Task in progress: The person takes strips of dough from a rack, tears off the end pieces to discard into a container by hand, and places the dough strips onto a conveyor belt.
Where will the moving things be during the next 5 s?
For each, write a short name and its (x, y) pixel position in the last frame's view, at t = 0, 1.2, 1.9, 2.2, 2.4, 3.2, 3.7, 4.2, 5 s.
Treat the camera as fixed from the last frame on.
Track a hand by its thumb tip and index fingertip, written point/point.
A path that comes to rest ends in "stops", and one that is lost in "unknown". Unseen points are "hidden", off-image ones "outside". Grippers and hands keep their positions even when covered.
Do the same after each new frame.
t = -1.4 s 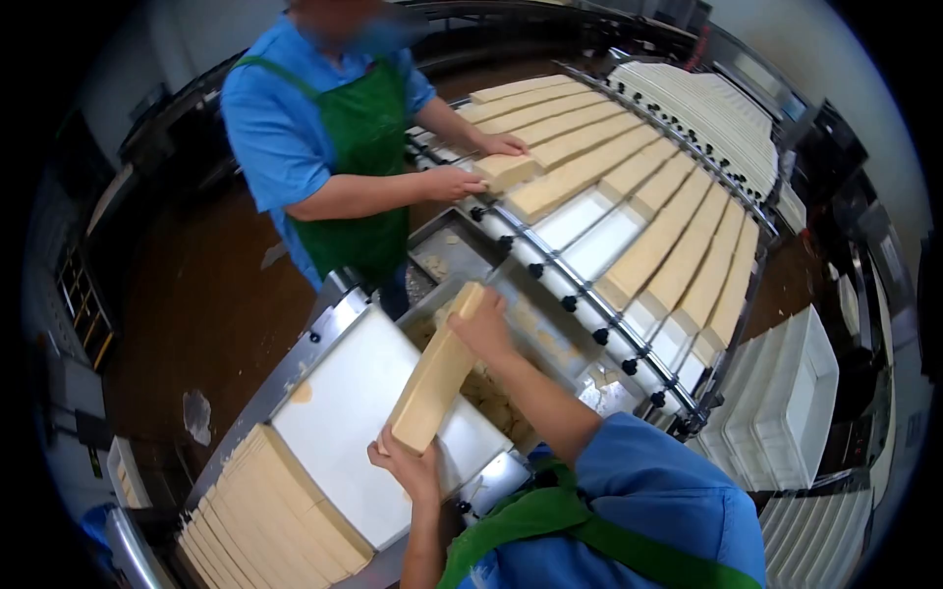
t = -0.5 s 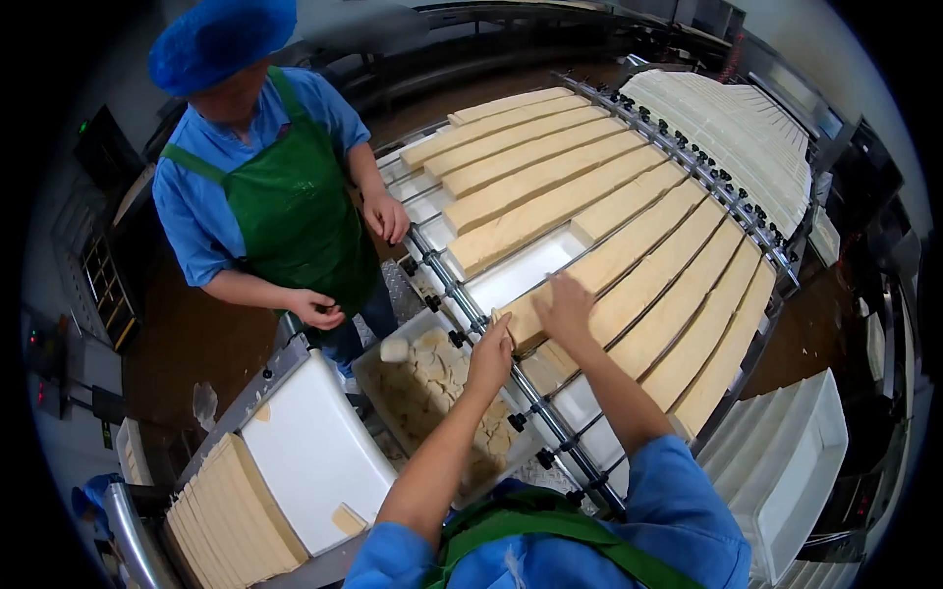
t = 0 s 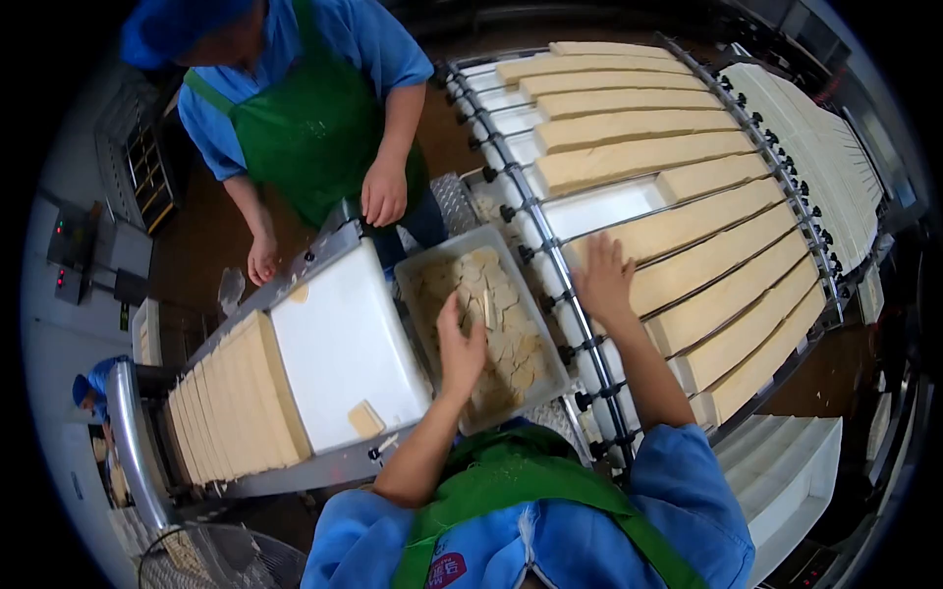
long dough strip: (634, 240) (665, 231) stops
long dough strip: hidden (247, 404) (247, 404) (260, 393) (256, 392) (259, 385) (329, 346) (498, 245) (627, 195)
left hand: (477, 323)/(454, 297) (438, 424)/(429, 398) (325, 438)/(310, 425) (304, 451)/(279, 453) (305, 441)/(280, 440) (307, 430)/(282, 431) (341, 404)/(307, 385) (448, 305)/(419, 264) (538, 232)/(536, 208)
right hand: (576, 272)/(595, 239) (599, 323)/(616, 269) (599, 291)/(624, 264) (442, 321)/(439, 292) (351, 347)/(341, 325) (254, 339)/(261, 309) (353, 286)/(390, 260) (580, 192)/(616, 202) (624, 208)/(650, 195)

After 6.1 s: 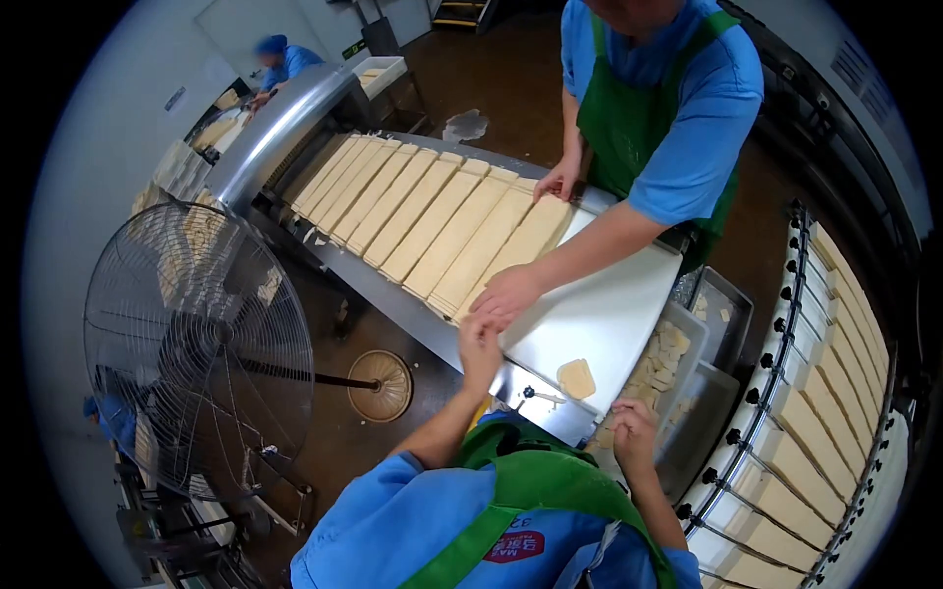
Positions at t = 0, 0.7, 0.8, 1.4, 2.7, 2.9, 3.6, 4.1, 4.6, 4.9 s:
long dough strip: (494, 253) (489, 241) (487, 236) (491, 235) outside outside outside outside stops
small dough end piece: hidden hidden hidden hidden hidden hidden hidden (646, 575) (686, 450) hidden
left hand: (491, 327)/(494, 319) (467, 304)/(443, 287) (472, 304)/(446, 283) (479, 310)/(453, 281) (597, 561)/(602, 583) (608, 565)/(607, 588) (628, 573)/(634, 587) (639, 569)/(644, 579) (669, 458)/(690, 446) (613, 450)/(623, 447)
right hand: (625, 420)/(618, 426) (524, 287)/(522, 279) (513, 266)/(521, 246) (511, 196)/(537, 188) outside (706, 588)/(699, 588) outside outside (657, 584)/(663, 578) (661, 577)/(671, 576)

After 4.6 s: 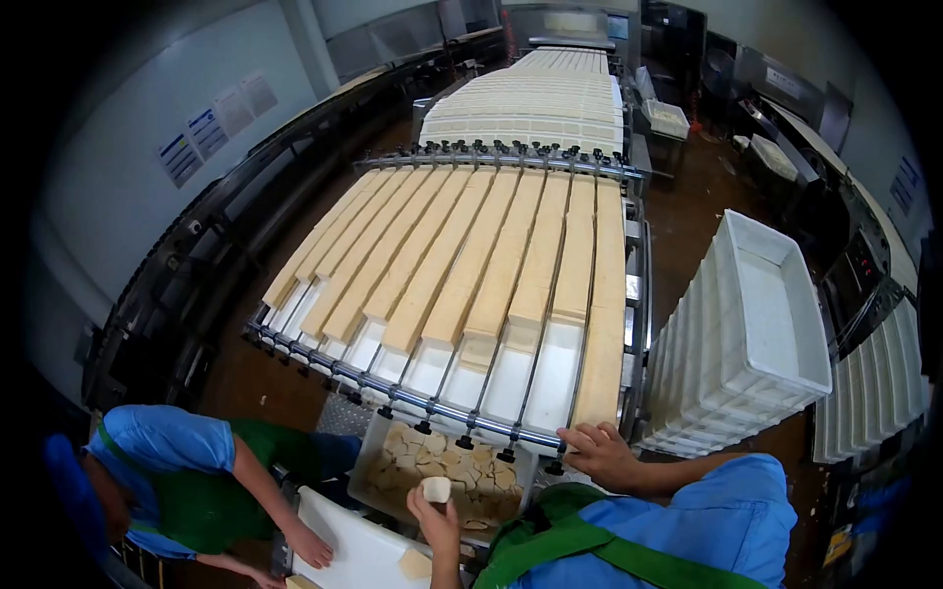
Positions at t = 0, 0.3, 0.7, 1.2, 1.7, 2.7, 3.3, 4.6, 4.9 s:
long dough strip: (601, 361) (600, 362) (599, 358) (599, 362) (596, 376) (594, 348) (596, 338) stops
long dough strip: hidden hidden hidden hidden hidden outside outside (363, 524) (498, 457)
left hand: (449, 500)/(430, 489) (468, 536)/(462, 528) (466, 535)/(465, 532) (467, 537)/(466, 533) (466, 538)/(465, 534) (431, 584)/(423, 576) outside (404, 564)/(362, 556) (503, 522)/(465, 491)
right hand: (579, 464)/(571, 459) (573, 458)/(569, 447) (571, 463)/(568, 440) (569, 462)/(571, 428) (569, 460)/(575, 423) (576, 426)/(589, 390) (358, 564)/(336, 549) (397, 448)/(416, 416) (542, 361)/(565, 352)

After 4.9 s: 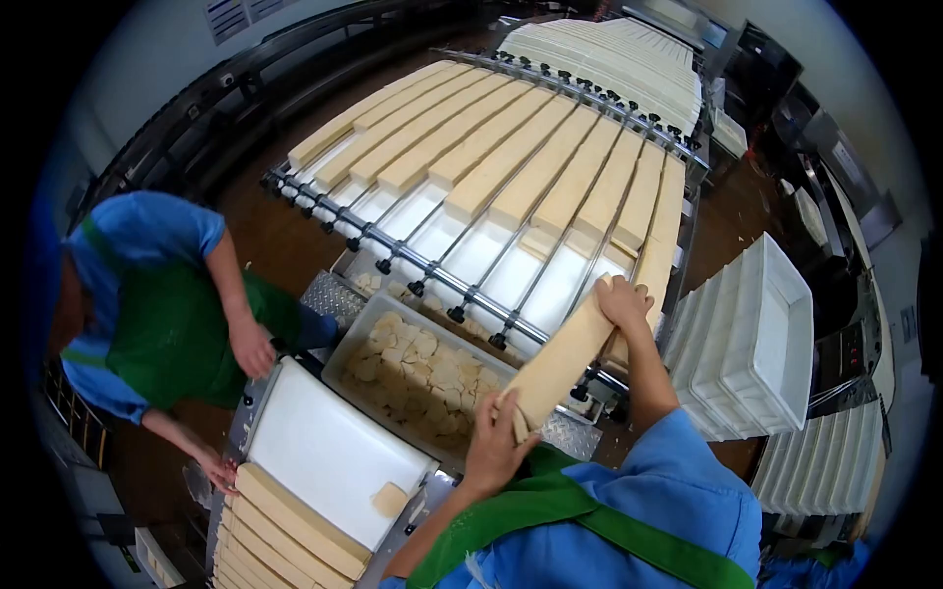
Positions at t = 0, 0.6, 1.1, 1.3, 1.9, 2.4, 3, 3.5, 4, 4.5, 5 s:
long dough strip: (564, 358) (604, 306) (624, 266) (618, 269) (602, 280) (596, 299) stops
long dough strip: hidden hidden hidden hidden (286, 532) (285, 531) (277, 532) (299, 492) (404, 400) (549, 313) (563, 282)
small dough end piece: (520, 426) (569, 381) (576, 353) (528, 362) hidden hidden hidden hidden hidden hidden hidden
left hand: (534, 435)/(509, 390) (584, 390)/(568, 346) (580, 363)/(575, 321) (528, 376)/(515, 334) (387, 479)/(359, 472) (362, 555)/(338, 573) (354, 546)/(330, 561) (366, 537)/(329, 534) (405, 467)/(366, 446) (536, 390)/(517, 352) (549, 353)/(528, 319)
right hand: (598, 284)/(616, 285) (611, 255)/(622, 246) (596, 303)/(590, 284) (573, 357)/(566, 351) (572, 339)/(570, 334) (414, 411)/(404, 406) (243, 498)/(229, 473) (277, 438)/(275, 398) (436, 321)/(473, 293) (572, 236)/(581, 239) (583, 227)/(592, 219)

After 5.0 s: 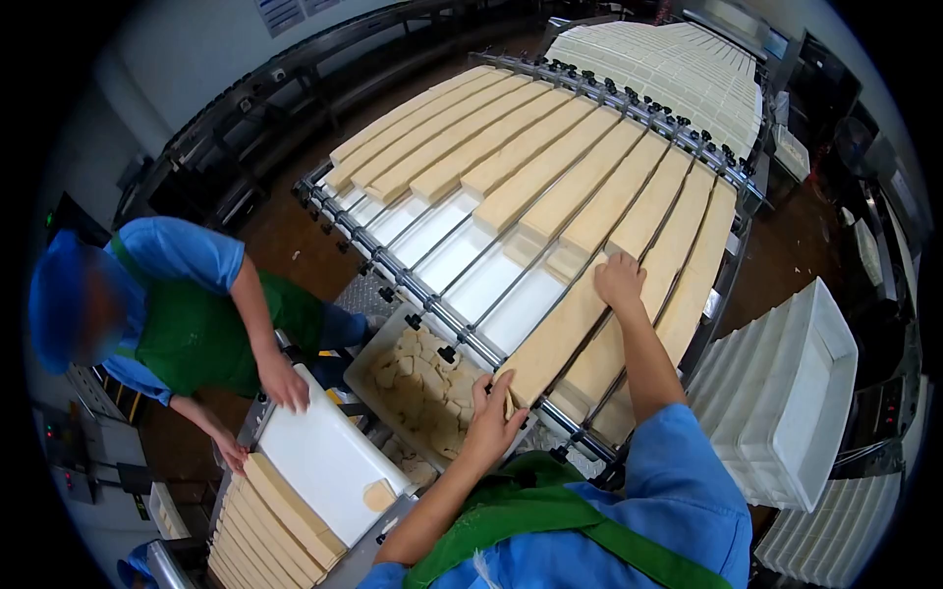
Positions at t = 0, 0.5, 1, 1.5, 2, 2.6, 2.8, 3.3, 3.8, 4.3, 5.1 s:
long dough strip: (560, 334) (583, 297) (573, 303) (567, 312) stops
long dough strip: hidden hidden hidden (265, 529) (271, 520) (274, 519) (275, 520) (292, 470) (393, 391) (491, 329) (540, 282)
small dough end piece: (510, 403) (528, 370) (403, 437) hidden hidden hidden hidden hidden hidden hidden hidden
small dough end piece: hidden hidden hidden hidden hidden hidden hidden hidden hidden (428, 387) (471, 351)
left hand: (526, 411)/(509, 373) (530, 384)/(522, 346) (413, 444)/(386, 422) (315, 567)/(306, 569) (313, 558)/(305, 565) (322, 543)/(304, 557) (323, 543)/(303, 556) (330, 524)/(304, 516) (373, 452)/(334, 426) (443, 398)/(419, 360) (478, 359)/(464, 325)
right hand: (602, 266)/(615, 256) (537, 352)/(532, 330) (518, 369)/(504, 362) (390, 462)/(381, 464) (301, 542)/(296, 540) (246, 495)/(233, 471) (242, 492)/(234, 467) (279, 435)/(288, 399) (440, 324)/(487, 301) (545, 256)/(565, 256) (498, 307)/(502, 282)

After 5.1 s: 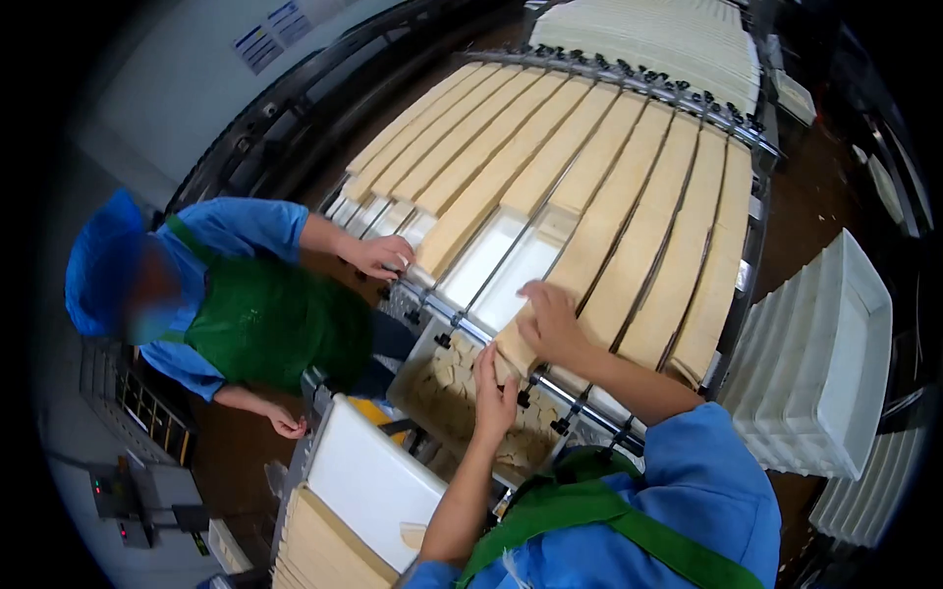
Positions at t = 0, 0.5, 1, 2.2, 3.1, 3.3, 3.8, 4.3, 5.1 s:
long dough strip: (561, 292) (540, 310) (537, 312) (534, 305) (543, 303) stops
long dough strip: hidden hidden hidden (334, 540) (335, 533) (334, 529) (345, 527) (378, 458) (491, 306)
small dough end piece: (502, 368) (435, 466) (420, 503) hidden hidden hidden hidden hidden hidden
left hand: (511, 375)/(492, 343) (445, 461)/(423, 444) (432, 500)/(418, 494) (384, 564)/(366, 575) (385, 561)/(365, 573) (386, 558)/(366, 570) (391, 556)/(367, 566) (401, 513)/(368, 505) (451, 379)/(425, 349)
right hand: (524, 320)/(524, 294) (515, 362)/(507, 358) (511, 364)/(506, 354) (517, 352)/(510, 344) (360, 485)/(349, 463) (321, 509)/(309, 487) (309, 500)/(301, 475) (369, 412)/(385, 379) (531, 222)/(552, 224)

